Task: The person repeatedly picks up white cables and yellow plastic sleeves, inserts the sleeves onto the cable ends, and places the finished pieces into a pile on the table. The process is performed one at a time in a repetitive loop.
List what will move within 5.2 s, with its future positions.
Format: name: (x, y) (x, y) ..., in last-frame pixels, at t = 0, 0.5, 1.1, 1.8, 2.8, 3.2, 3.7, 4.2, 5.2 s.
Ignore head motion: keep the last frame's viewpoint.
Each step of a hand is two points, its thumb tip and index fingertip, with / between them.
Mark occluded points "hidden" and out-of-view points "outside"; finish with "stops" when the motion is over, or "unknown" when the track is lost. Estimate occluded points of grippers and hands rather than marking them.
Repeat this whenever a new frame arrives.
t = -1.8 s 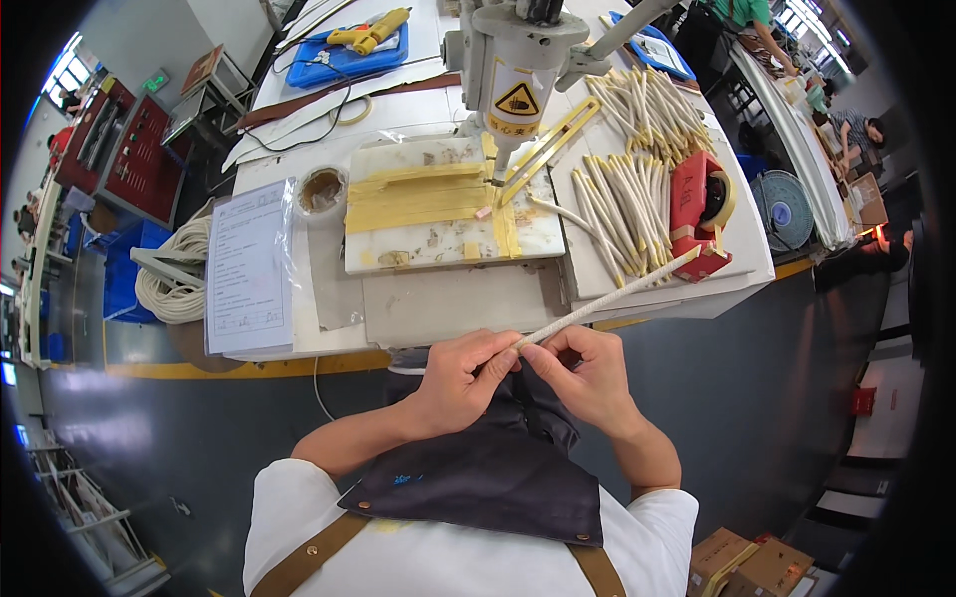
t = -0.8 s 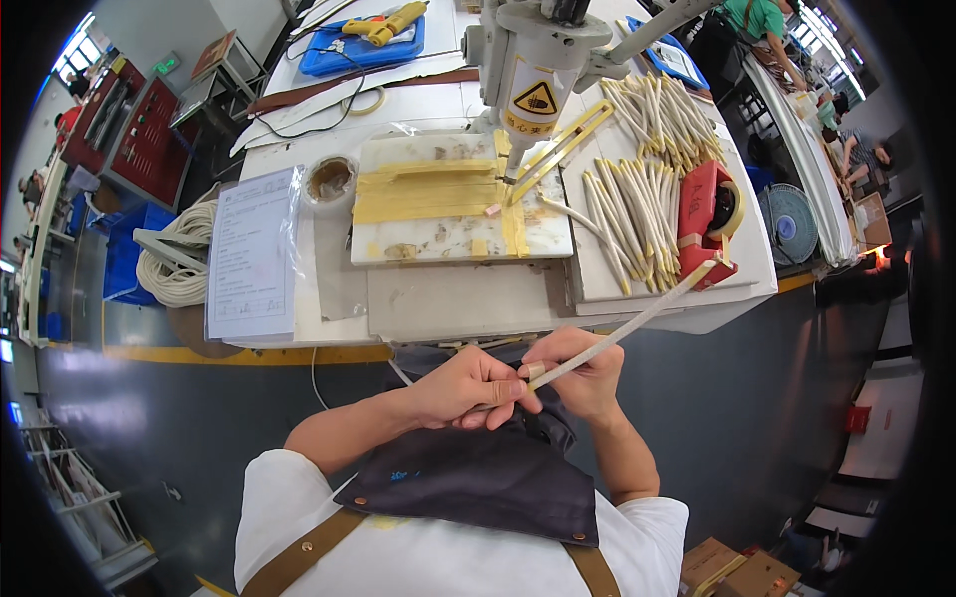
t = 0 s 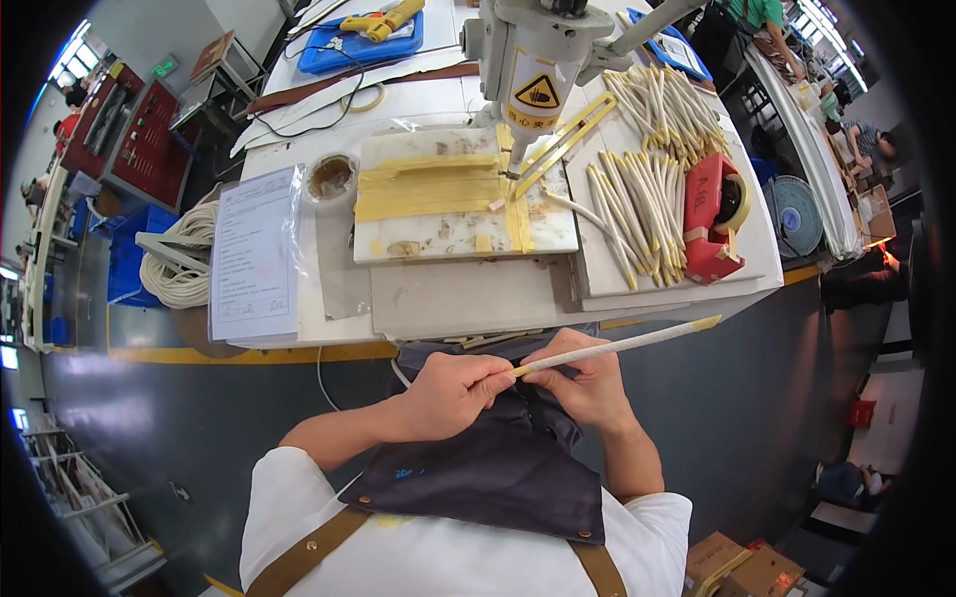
long white cord: (575, 355) (549, 331) (530, 304) (500, 231) (500, 199) (500, 203) (498, 202) (502, 198) (454, 218)
press lever with red knob: (660, 18) (660, 18) (660, 18) (660, 18) (660, 18) (660, 18) (660, 18) (660, 18) (716, 71)
yellow tape strip: (521, 370) (514, 358) (492, 343) (462, 252) (489, 207) (505, 200) (505, 197) (510, 193) hidden
left hand: (513, 383)/(512, 377) (502, 382)/(500, 368) (473, 350)/(487, 366) (419, 286)/(418, 281) (453, 242)/(457, 230) (465, 232)/(467, 226) (468, 230)/(472, 222) (470, 227)/(475, 220) (462, 218)/(460, 210)
right hand: (529, 374)/(528, 363) (513, 343)/(521, 315) (532, 304)/(511, 311) (547, 203)/(542, 183) (538, 170)/(544, 161) (539, 174)/(544, 170) (537, 174)/(543, 172) (540, 171)/(543, 159) (857, 123)/(815, 134)

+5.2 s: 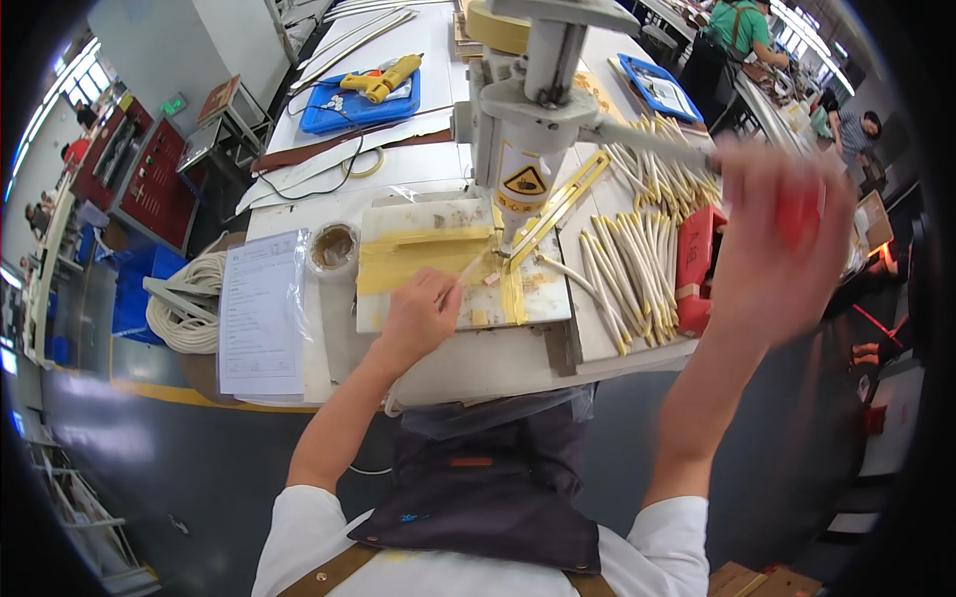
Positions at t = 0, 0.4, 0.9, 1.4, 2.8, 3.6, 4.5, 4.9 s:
long white cord: (451, 290) (448, 272) (445, 261) (383, 387) (345, 343) (459, 438) (404, 303) (405, 301)
short yellow-tipped white cord piece: (556, 206) (556, 206) (564, 198) (539, 393) (608, 344) hidden hidden hidden
press lever with red knob: (695, 157) (667, 72) stops
left hand: (459, 289)/(457, 281) (455, 280)/(448, 276) (445, 278)/(441, 276) (461, 398)/(463, 358) (325, 310)/(365, 298) (385, 458)/(392, 437) (341, 315)/(339, 306) (352, 313)/(350, 303)
right hand: (840, 190)/(794, 210) (618, 163)/(630, 140) (527, 259)/(516, 252) (508, 394)/(519, 390) (605, 355)/(600, 345) (547, 424)/(546, 404) (486, 301)/(492, 291) (493, 301)/(497, 290)

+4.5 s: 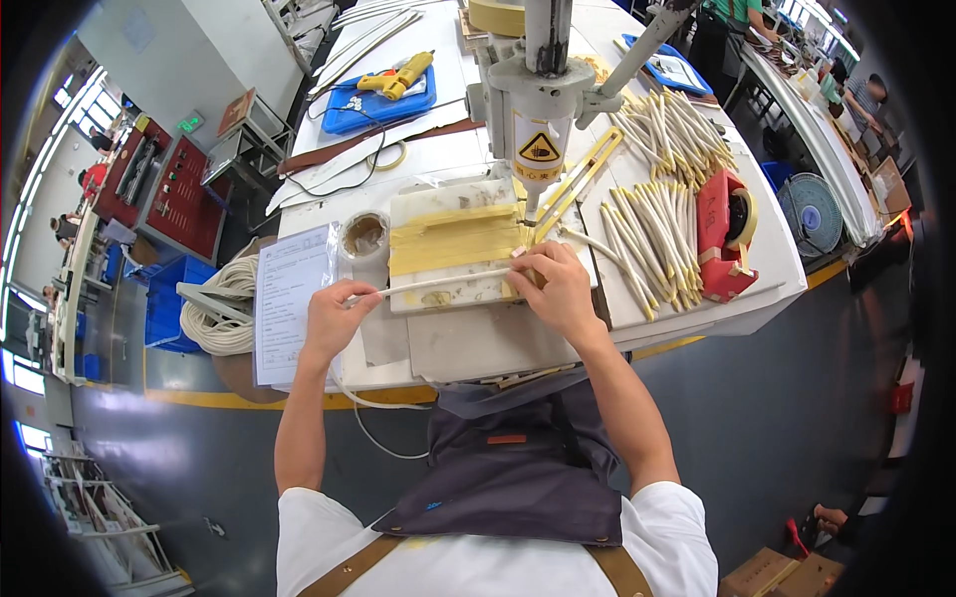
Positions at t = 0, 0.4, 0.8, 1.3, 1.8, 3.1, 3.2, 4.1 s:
long white cord: (436, 282) (437, 281) (449, 276) (445, 274) (442, 274) (607, 332) (612, 343) (621, 373)
yellow tape strip: hidden hidden hidden hidden (737, 249) (602, 396) (576, 387) (580, 401)
left hand: (376, 298)/(373, 290) (386, 296)/(383, 286) (383, 295)/(383, 287) (380, 294)/(381, 286) (382, 294)/(383, 286) (541, 365)/(551, 352) (549, 376)/(560, 359) (567, 404)/(563, 393)
right hand: (515, 275)/(520, 265) (522, 275)/(526, 265) (527, 280)/(529, 258) (764, 247)/(763, 243) (741, 250)/(735, 264) (605, 397)/(608, 398) (576, 391)/(586, 395) (577, 410)/(587, 393)

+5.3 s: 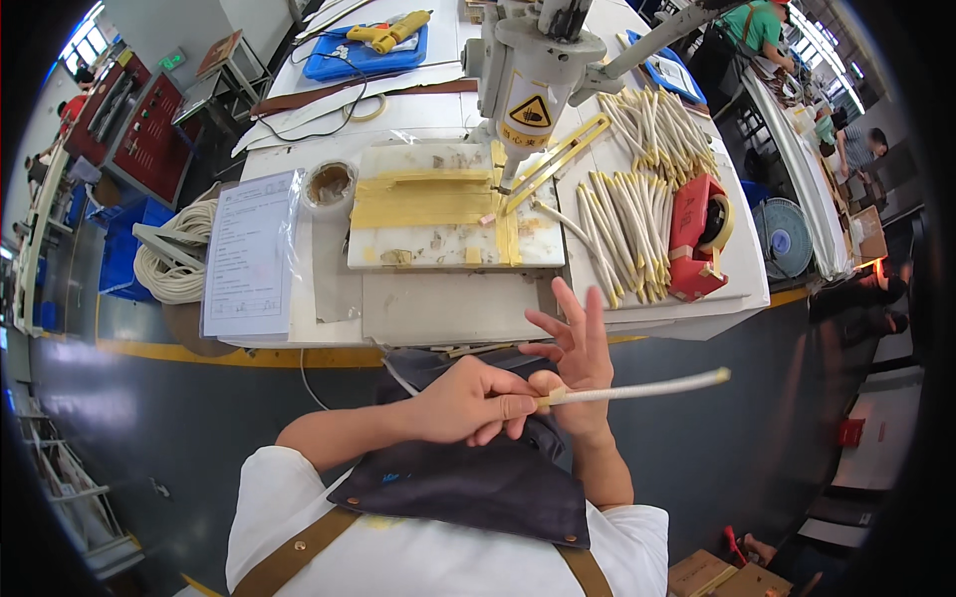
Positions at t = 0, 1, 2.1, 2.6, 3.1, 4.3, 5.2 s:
long white cord: (597, 394) (554, 347) (505, 261) (489, 213) (494, 214) (491, 217) (473, 223)
press lever with red knob: (662, 36) (662, 36) (662, 36) (662, 36) (662, 36) (662, 36) (649, 156)
yellow tape strip: (545, 403) (519, 376) (467, 280) (489, 213) (497, 212) (502, 210) (489, 213)
left hand: (530, 406)/(536, 412) (505, 386)/(505, 405) (412, 315)/(415, 296) (438, 245)/(445, 230) (447, 249)/(452, 235) (462, 236)/(466, 227) (462, 235)/(465, 228)
right hand: (542, 348)/(552, 312) (522, 374)/(527, 333) (570, 231)/(553, 224) (534, 172)/(537, 175) (547, 180)/(549, 187) (542, 178)/(552, 178) (741, 295)/(692, 293)

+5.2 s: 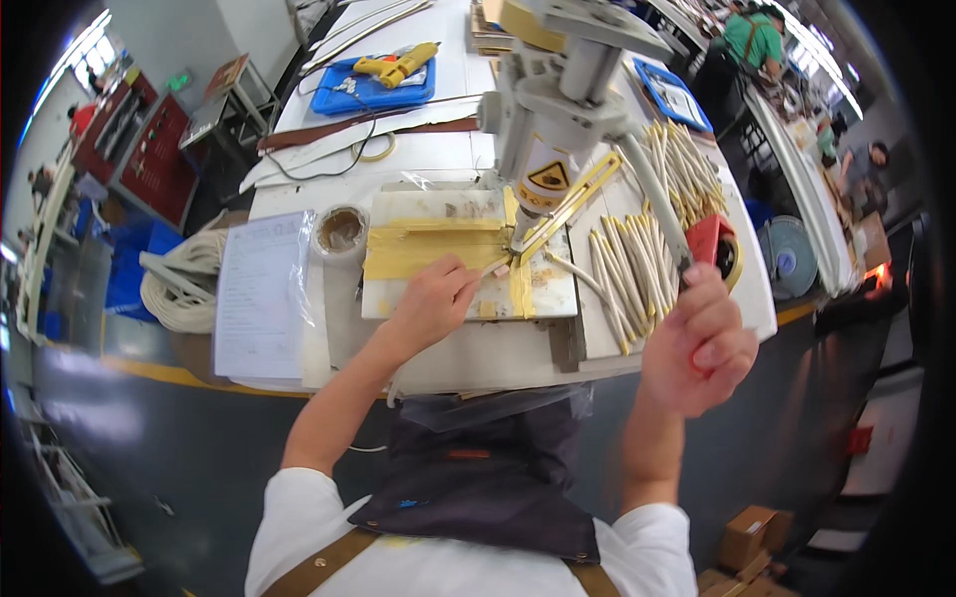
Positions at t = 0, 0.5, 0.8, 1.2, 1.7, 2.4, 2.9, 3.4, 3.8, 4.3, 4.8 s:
long white cord: (484, 272) (449, 259) (447, 259) (443, 254) (443, 257) (404, 384) (406, 275) (416, 281) (421, 279) (422, 278) (428, 276)
short yellow-tipped white cord piece: (565, 207) (565, 207) (570, 197) (569, 193) (675, 261) hidden hidden hidden hidden hidden hidden
press lever with red knob: (666, 224) (692, 75) (700, 78) stops
left hand: (474, 284)/(476, 276) (445, 273)/(442, 256) (446, 270)/(443, 253) (443, 267)/(441, 249) (444, 268)/(442, 249) (312, 400)/(314, 386) (318, 293)/(319, 281) (349, 300)/(350, 290) (351, 297)/(352, 287) stops
right hand: (747, 365)/(701, 361) outside (535, 254)/(520, 237) (530, 251)/(523, 246) (670, 276)/(673, 271) (505, 374)/(503, 362) (500, 298)/(498, 286) (504, 289)/(504, 281) (502, 291)/(504, 278) (505, 295)/(510, 273) (515, 298)/(514, 275)

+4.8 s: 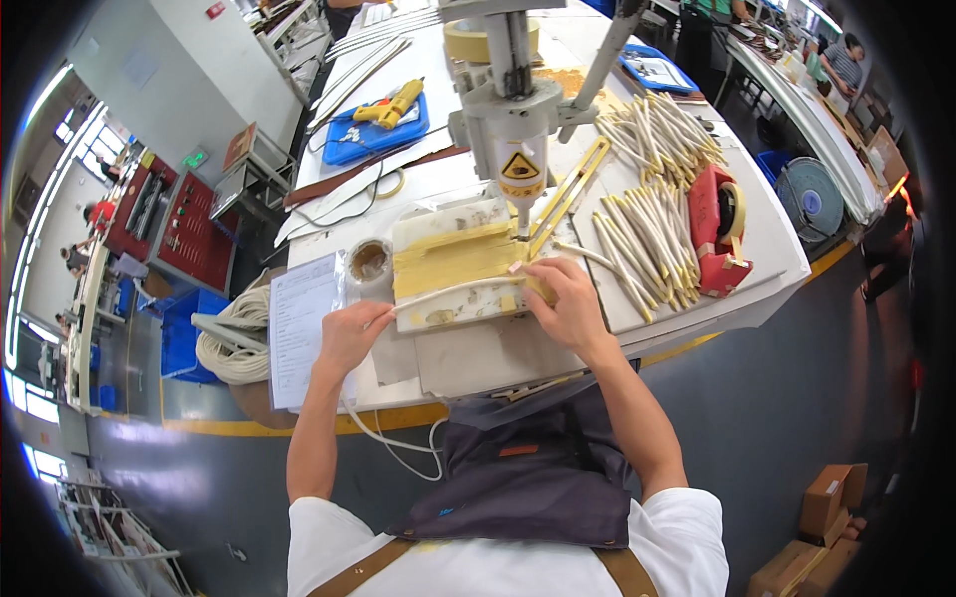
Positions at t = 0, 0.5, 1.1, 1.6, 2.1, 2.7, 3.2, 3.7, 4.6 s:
long white cord: (451, 288) (494, 323) (555, 312) (566, 310) (575, 351) (586, 365) (593, 378) (623, 382) (604, 390)
yellow tape strip: hidden (731, 247) (733, 256) (759, 305) (553, 373) (554, 392) (556, 409) (570, 416) (563, 417)
left hand: (388, 316)/(388, 311) (428, 353)/(435, 350) (490, 349)/(496, 351) (510, 345)/(517, 344) (534, 381)/(543, 366) (545, 384)/(550, 385) (558, 417)/(549, 408) (557, 417)/(558, 447) (551, 419)/(554, 440)
right hand: (532, 290)/(526, 269) (740, 250)/(735, 262) (743, 265)/(730, 269) (758, 312)/(750, 314) (554, 379)/(568, 384) (555, 400)/(570, 393) (569, 399)/(571, 390) (574, 392)/(575, 383) (560, 420)/(560, 409)

